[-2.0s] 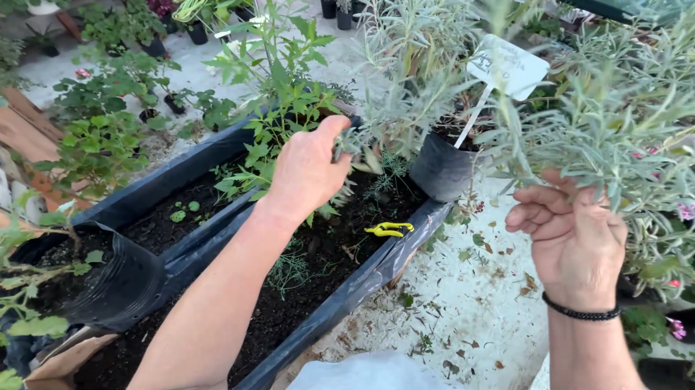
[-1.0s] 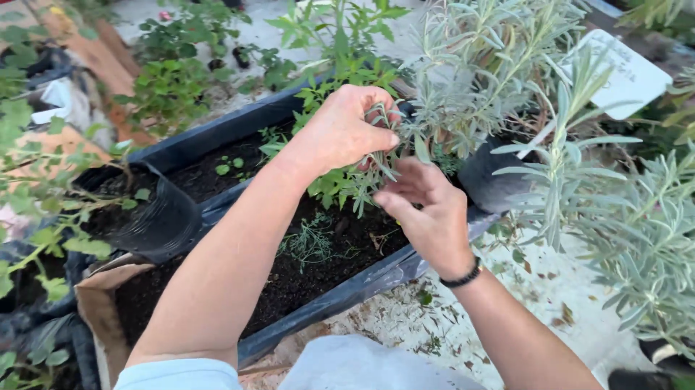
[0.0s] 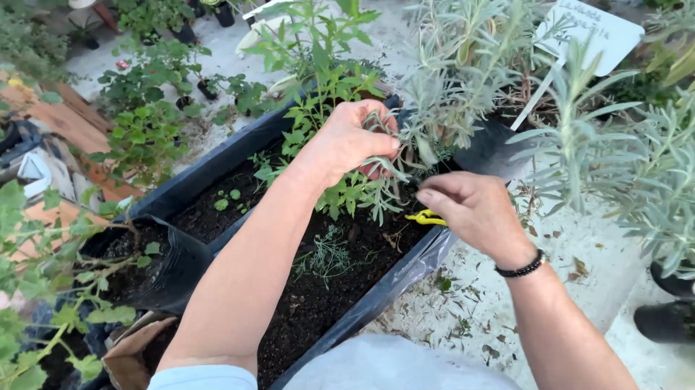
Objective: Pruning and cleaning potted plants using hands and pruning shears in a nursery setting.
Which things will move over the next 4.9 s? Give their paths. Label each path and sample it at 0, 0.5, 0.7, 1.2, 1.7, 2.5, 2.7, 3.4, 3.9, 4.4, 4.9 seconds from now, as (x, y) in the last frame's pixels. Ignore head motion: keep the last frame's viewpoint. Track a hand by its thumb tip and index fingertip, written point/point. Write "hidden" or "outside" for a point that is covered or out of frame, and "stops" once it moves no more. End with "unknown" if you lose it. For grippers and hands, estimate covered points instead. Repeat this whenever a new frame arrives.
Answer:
lavender plant in black grow bag with white price tag: (494, 108) (514, 114) (523, 118) (535, 121) (542, 122) (550, 121) (561, 120) (557, 122) (564, 119) (546, 117) (556, 117)
left hand: (398, 150)/(400, 137) (405, 149)/(404, 138) (410, 153)/(410, 141) (420, 156)/(418, 143) (426, 154)/(422, 141) (425, 150)/(423, 135) (428, 149)/(425, 137) (431, 152)/(428, 139) (429, 146)/(427, 131) (421, 146)/(422, 130) (416, 138)/(414, 122)
right hand: (423, 193)/(419, 183) (427, 184)/(422, 174) (415, 193)/(412, 179) (437, 196)/(433, 190) (435, 157)/(432, 153) (459, 136)/(459, 140) (465, 151)/(449, 154) (431, 169)/(428, 159) (472, 149)/(446, 147) (449, 131)/(449, 134) (428, 189)/(432, 174)

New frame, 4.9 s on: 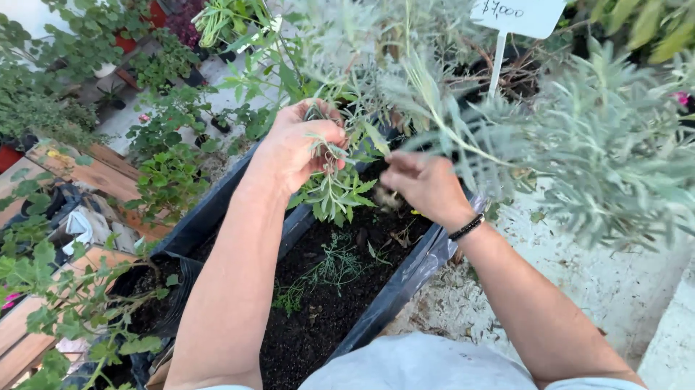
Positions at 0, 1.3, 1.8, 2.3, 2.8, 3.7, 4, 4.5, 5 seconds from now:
lavender plant in black grow bag with white price tag: (472, 87) (475, 92) (478, 87) (478, 89) (477, 88) (491, 90) (488, 89) (477, 89) (476, 88)
left hand: (344, 136)/(341, 122) (352, 135)/(350, 119) (367, 137)/(364, 123) (368, 136)/(362, 123) (367, 137)/(360, 123) (364, 134)/(356, 122) (362, 133)/(355, 121) (353, 136)/(349, 126) (343, 115)/(337, 106)
right hand: (384, 181)/(387, 165) (416, 155)/(413, 147) (422, 124)/(427, 119) (380, 165)/(377, 163) (414, 123)/(414, 113) (417, 141)/(410, 119) (393, 152)/(393, 143) (443, 139)/(438, 129) (445, 112)/(444, 109)

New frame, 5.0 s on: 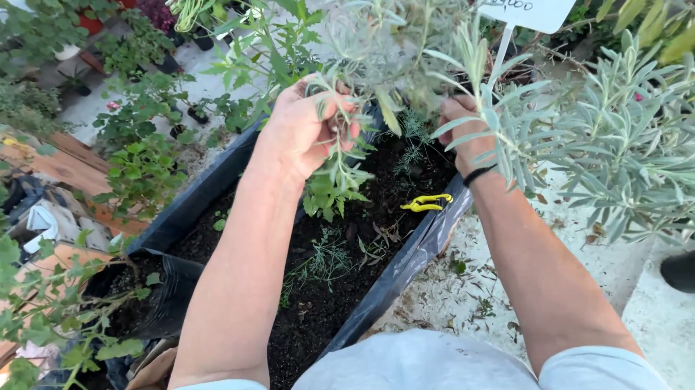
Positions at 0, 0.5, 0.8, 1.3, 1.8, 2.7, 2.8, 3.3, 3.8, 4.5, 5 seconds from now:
lavender plant in black grow bag with white price tag: (480, 81) (475, 93) (464, 93) (456, 94) (436, 91) (440, 90) (447, 94) (441, 91) (423, 78) (402, 78) (406, 81)
left hand: (351, 104)/(344, 95) (370, 174)/(367, 162) (372, 189)/(368, 180) (360, 193)/(370, 177) (369, 202)/(375, 195) (385, 191)/(390, 166) (381, 193)/(389, 168) (372, 189)/(386, 162) (359, 191)/(379, 162) (356, 188)/(371, 167) (364, 193)/(381, 170)
right hand: (442, 106)/(441, 103) (458, 125)/(457, 119) (439, 132)/(441, 119) (465, 118)/(460, 120) (439, 149)/(436, 134) (428, 194)/(423, 175) (458, 158)/(447, 149) (429, 147)/(436, 140) (419, 164)/(418, 159) (375, 182)/(364, 180) (398, 149)/(398, 156)

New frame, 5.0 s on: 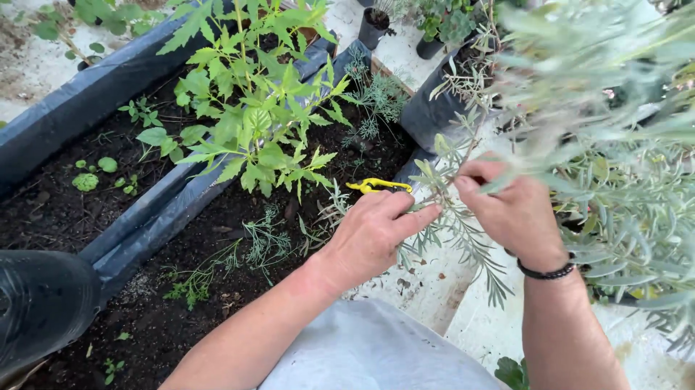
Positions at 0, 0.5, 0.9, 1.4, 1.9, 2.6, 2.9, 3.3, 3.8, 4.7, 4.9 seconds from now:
lavender plant in black grow bag with white price tag: (465, 81) (466, 79) (469, 80) (486, 83) (488, 88) (546, 109) (599, 112) (642, 129) (505, 103) (478, 89) (494, 70)
left hand: (391, 222)/(435, 207) (442, 226)/(463, 210) (436, 235)/(462, 219) (437, 244)/(468, 226) (430, 232)/(457, 227) (436, 191)/(443, 163) (475, 245)/(467, 203) (457, 234)/(481, 217) (396, 115)/(400, 112) (421, 65)/(428, 71) (468, 97)/(448, 62)
right hand: (459, 182)/(458, 191) (449, 203)/(468, 195) (483, 233)/(488, 243) (472, 214)/(482, 208) (458, 267)/(448, 260) (458, 278)/(455, 246) (498, 355)/(480, 338) (485, 301)/(485, 298) (470, 211)/(473, 196) (472, 131)/(485, 111) (482, 129)/(486, 115)

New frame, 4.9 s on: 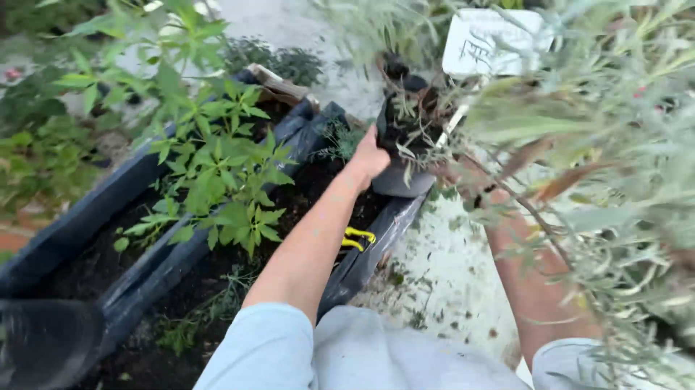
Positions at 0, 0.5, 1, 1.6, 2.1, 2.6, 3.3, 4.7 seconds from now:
lavender plant in black grow bag with white price tag: (415, 125) (441, 131) (434, 131) (428, 131) (437, 124) (442, 129) (472, 121) outside
left hand: (400, 152)/(381, 122) (416, 180)/(399, 146) (404, 168)/(398, 149) (383, 159)/(383, 148) (362, 123)/(362, 87) (420, 92)/(419, 36) (445, 76)/(431, 63) outside
right hand: (427, 181)/(436, 165) (461, 165)/(460, 142) (457, 167)/(460, 132) (453, 210)/(446, 198) (454, 112)/(450, 101) (438, 67)/(442, 86) (472, 198)/(458, 183) outside

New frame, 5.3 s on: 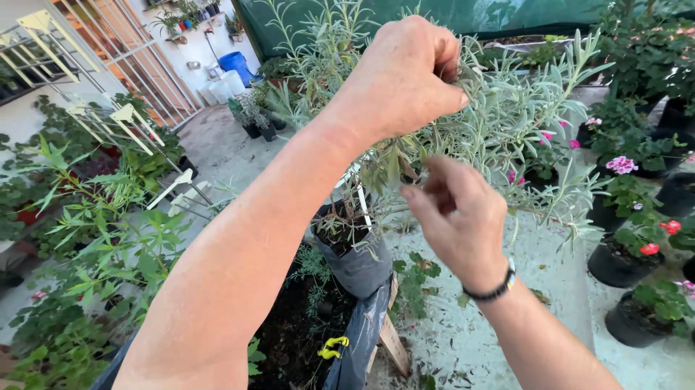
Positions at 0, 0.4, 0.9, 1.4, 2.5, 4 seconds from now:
lavender plant in black grow bag with white price tag: (350, 217) (350, 219) (358, 220) (367, 216) (367, 219) (319, 229)
left hand: (441, 98)/(424, 90) (437, 88)/(422, 84) (436, 83)/(418, 81) (434, 81)/(420, 74) (411, 85)/(406, 82) (401, 70)/(391, 70)
right hand: (407, 191)/(419, 169) (389, 191)/(411, 215) (406, 178)/(405, 166) (385, 215)/(382, 238) (385, 188)/(378, 191) (357, 220)/(348, 210)

